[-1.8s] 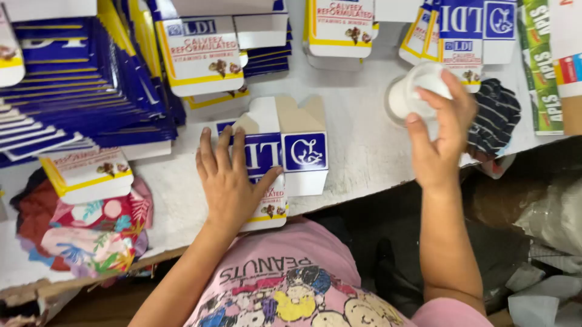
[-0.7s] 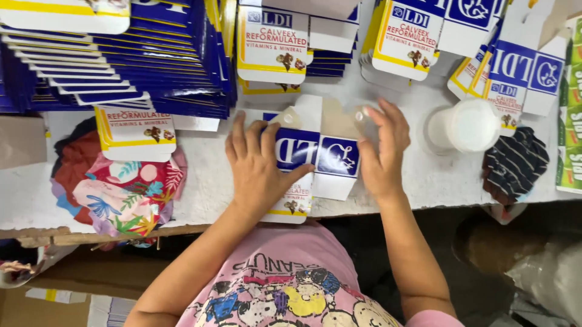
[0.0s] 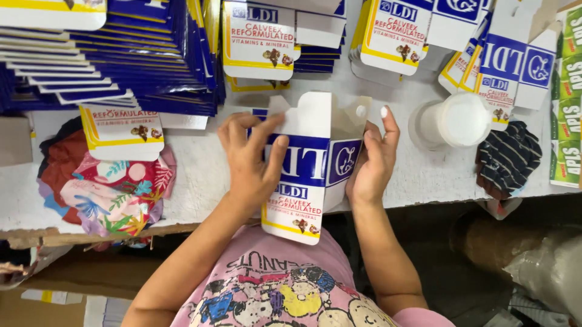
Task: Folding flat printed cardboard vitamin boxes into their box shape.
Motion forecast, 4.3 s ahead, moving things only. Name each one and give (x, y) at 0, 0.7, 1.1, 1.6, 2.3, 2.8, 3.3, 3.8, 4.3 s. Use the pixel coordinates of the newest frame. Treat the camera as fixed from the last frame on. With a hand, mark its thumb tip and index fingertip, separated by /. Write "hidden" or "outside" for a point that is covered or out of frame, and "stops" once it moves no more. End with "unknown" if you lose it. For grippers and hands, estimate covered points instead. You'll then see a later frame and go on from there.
blue, white and yellow LDI vitamin carton: (420, 22) (420, 22) outside (313, 161) (290, 174) (294, 182) (289, 182) (306, 178) (311, 156)
left hand: (286, 139)/(279, 123) (303, 154)/(311, 136) (306, 161)/(313, 141) (274, 131)/(287, 140) (250, 113)/(265, 103) (253, 121)/(262, 110) (246, 115)/(273, 127) (290, 156)/(275, 114) (304, 160)/(290, 99)
right hand: (368, 135)/(383, 108) (333, 126)/(350, 94) (402, 56)/(422, 10) (357, 158)/(390, 106) (331, 172)/(356, 105) (333, 176)/(363, 108) (331, 151)/(325, 120) (336, 149)/(375, 94) (339, 140)/(394, 113)

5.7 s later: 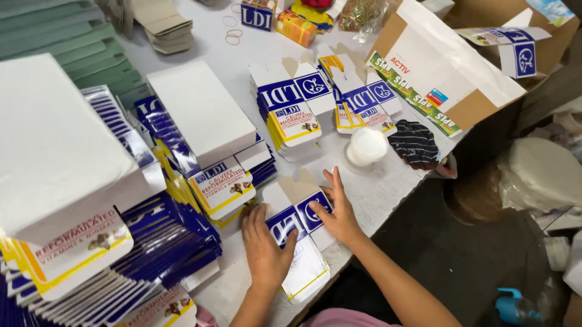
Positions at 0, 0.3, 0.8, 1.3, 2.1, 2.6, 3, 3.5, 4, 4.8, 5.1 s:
blue, white and yellow LDI vitamin carton: (296, 227) (297, 228) (299, 227) (295, 227) (295, 225) (297, 224) (299, 227) (299, 227) (298, 228) (312, 240) (309, 253)
left hand: (295, 235)/(263, 208) (295, 234)/(262, 208) (297, 233)/(265, 206) (294, 232)/(262, 207) (300, 230)/(262, 206) (300, 233)/(262, 208) (302, 234)/(263, 209) (302, 239)/(263, 214) (304, 240)/(264, 218) (299, 242)/(279, 226) (281, 239)/(280, 230)
right hand: (311, 207)/(339, 168) (317, 201)/(336, 166) (317, 205)/(336, 169) (314, 204)/(333, 167) (316, 201)/(331, 167) (313, 203)/(323, 170) (315, 203)/(327, 171) (334, 188)/(326, 163) (334, 183)/(320, 177) (339, 189)/(341, 164) (328, 198)/(322, 169)

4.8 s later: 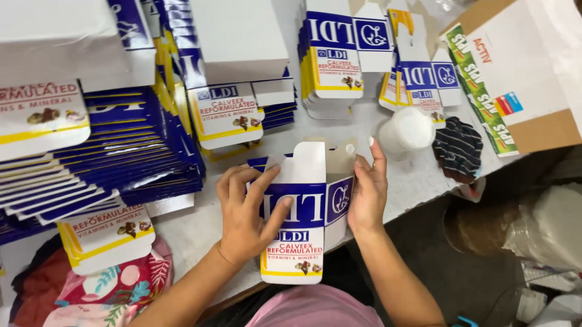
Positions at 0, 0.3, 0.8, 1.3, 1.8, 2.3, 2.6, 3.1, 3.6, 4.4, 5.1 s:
blue, white and yellow LDI vitamin carton: (306, 207) (299, 220) (293, 198) (295, 199) (297, 198) (299, 201) (293, 196) (294, 196) (294, 202) (292, 206) (291, 207)
left hand: (293, 202)/(277, 176) (275, 192)/(277, 182) (288, 192)/(271, 151) (286, 193)/(269, 157) (287, 196)/(270, 160) (288, 198)/(272, 161) (286, 200)/(272, 160) (305, 190)/(319, 159) (319, 183)/(317, 157) (318, 187)/(315, 164) (318, 187)/(312, 168)
right hand: (357, 166)/(370, 141) (343, 169)/(349, 136) (320, 160)/(337, 129) (484, 155)/(524, 116) outside/(562, 118) (538, 137)/(459, 10) (429, 112)/(373, 57) (413, 108)/(364, 59) (411, 109)/(348, 62) (369, 114)/(309, 76) (354, 116)/(297, 82)

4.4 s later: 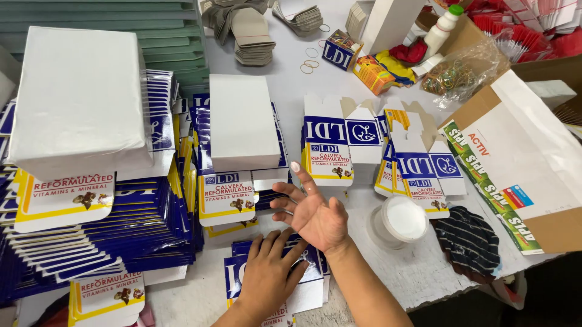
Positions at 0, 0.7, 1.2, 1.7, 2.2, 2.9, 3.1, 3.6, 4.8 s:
blue, white and yellow LDI vitamin carton: (277, 283) (277, 284) (276, 282) (276, 283) (275, 284) (274, 284) (274, 283) (273, 291) (269, 311)
left hand: (305, 265)/(303, 242) (305, 265)/(301, 245) (304, 266)/(302, 245) (304, 267)/(301, 244) (301, 266)/(296, 244) (301, 267)/(296, 244) (301, 267)/(295, 247) (295, 270)/(300, 245) (289, 305)/(287, 274)
right hand: (337, 201)/(293, 166) (325, 202)/(284, 170) (321, 201)/(284, 170) (314, 194)/(314, 170) (297, 200)/(305, 176) (298, 197)/(305, 176) (297, 196)/(305, 174) (314, 192)/(324, 170) (362, 171)/(377, 153)

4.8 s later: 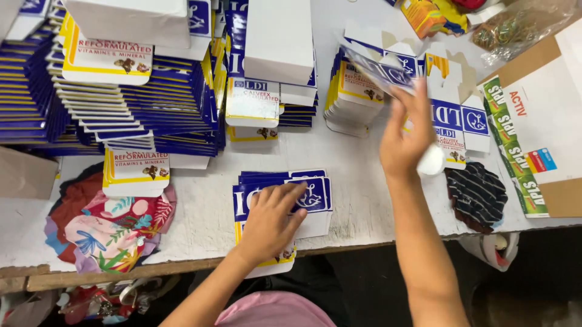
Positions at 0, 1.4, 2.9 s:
blue, white and yellow LDI vitamin carton: (384, 69) (288, 211) (294, 214)
left hand: (300, 214)/(303, 187) (268, 201)/(255, 173) (207, 295)/(202, 301)
right hand: (398, 102)/(421, 81) (316, 195)/(341, 153) (317, 200)/(359, 165)

